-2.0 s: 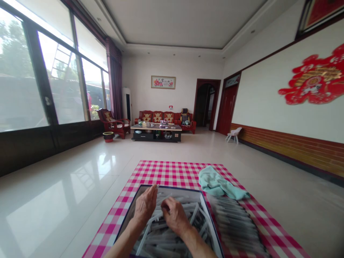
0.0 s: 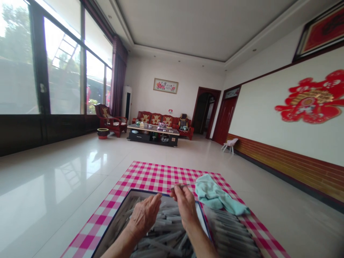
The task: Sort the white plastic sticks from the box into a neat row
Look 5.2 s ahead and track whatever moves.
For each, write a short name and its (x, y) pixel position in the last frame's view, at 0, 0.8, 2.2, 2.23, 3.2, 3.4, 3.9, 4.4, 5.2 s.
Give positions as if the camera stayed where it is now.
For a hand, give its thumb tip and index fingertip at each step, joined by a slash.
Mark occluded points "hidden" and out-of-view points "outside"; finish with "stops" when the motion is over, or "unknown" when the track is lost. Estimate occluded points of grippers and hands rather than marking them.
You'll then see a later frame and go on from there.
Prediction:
thin pen refill: (173, 189) (164, 197) hidden hidden hidden hidden hidden hidden hidden
left hand: (158, 201)/(162, 198) (158, 203)/(157, 209) (157, 200)/(158, 200) (157, 200)/(158, 200) (157, 202)/(158, 208) (157, 201)/(159, 205) (157, 203)/(160, 205) (156, 204)/(160, 205) (157, 205)/(158, 212)
right hand: (177, 186)/(174, 189) (168, 192)/(166, 190) (166, 227)/(162, 231) (167, 230)/(163, 233) (165, 194)/(163, 192) (160, 201)/(157, 199) (166, 196)/(165, 196) (162, 199)/(161, 197) (162, 197)/(161, 204)

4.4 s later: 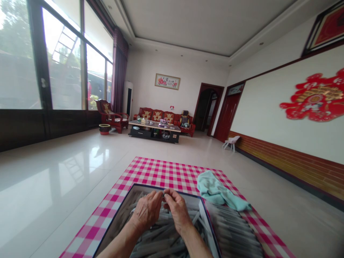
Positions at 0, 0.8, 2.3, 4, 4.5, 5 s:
left hand: (159, 199)/(163, 200) (160, 200)/(161, 206) (161, 201)/(162, 207) (161, 203)/(162, 208) (162, 205)/(163, 209) (161, 205)/(165, 208)
right hand: (165, 194)/(164, 192) (166, 192)/(165, 198) (170, 192)/(167, 201) unknown

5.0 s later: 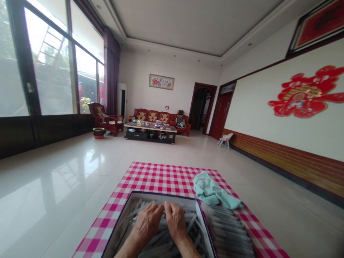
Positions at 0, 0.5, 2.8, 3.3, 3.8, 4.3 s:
translucent white plastic pen barrel: (163, 207) (164, 207) (148, 191) (166, 206) (166, 208) (163, 211)
left hand: (160, 212)/(163, 214) (159, 210)/(163, 209) (150, 194)/(151, 190) (163, 212)/(167, 204) (162, 215)/(167, 209) (161, 214)/(163, 220)

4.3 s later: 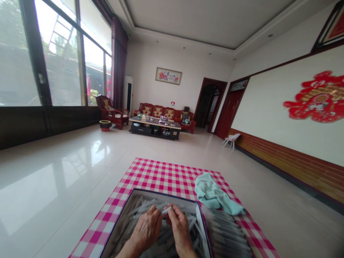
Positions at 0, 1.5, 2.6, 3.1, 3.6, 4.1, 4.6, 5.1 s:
translucent white plastic pen barrel: (163, 212) (164, 214) (227, 215) (223, 215) hidden hidden hidden hidden
translucent white plastic pen barrel: hidden hidden hidden hidden hidden (148, 208) (149, 224) (145, 214)
left hand: (161, 215)/(162, 220) (159, 217)/(162, 220) (159, 214)/(165, 207) (158, 214)/(165, 208) (157, 214)/(164, 208) (147, 211)/(151, 211) (148, 227)/(151, 230) (144, 220)/(147, 214)
right hand: (169, 207)/(167, 205) (170, 207)/(168, 209) (228, 221)/(221, 217) (225, 223)/(215, 215) (209, 215)/(205, 212) (202, 209)/(198, 205) (158, 246)/(152, 244) (156, 252)/(153, 239)

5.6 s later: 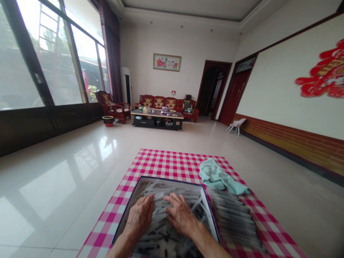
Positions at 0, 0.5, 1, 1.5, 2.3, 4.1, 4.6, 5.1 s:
left hand: (152, 202)/(155, 197) (153, 203)/(156, 197) (152, 204)/(156, 198) (152, 204)/(156, 198) (154, 205)/(156, 197) (154, 204)/(158, 197) (155, 206)/(159, 198) (157, 207)/(162, 201)
right hand: (170, 218)/(164, 216) (165, 231)/(160, 228) (158, 237)/(153, 229) (162, 238)/(151, 226) (173, 196)/(173, 198) unknown

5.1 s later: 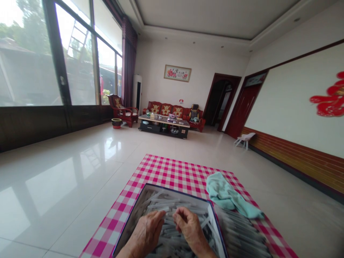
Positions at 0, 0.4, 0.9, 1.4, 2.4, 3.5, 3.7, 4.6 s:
translucent white plastic pen barrel: (164, 210) (165, 213) (167, 215) (168, 215) (167, 218) (169, 220) stops
left hand: (162, 220)/(168, 214) (164, 222)/(170, 218) (163, 224)/(168, 223) (164, 222)/(169, 221) (165, 224)/(165, 230) stops

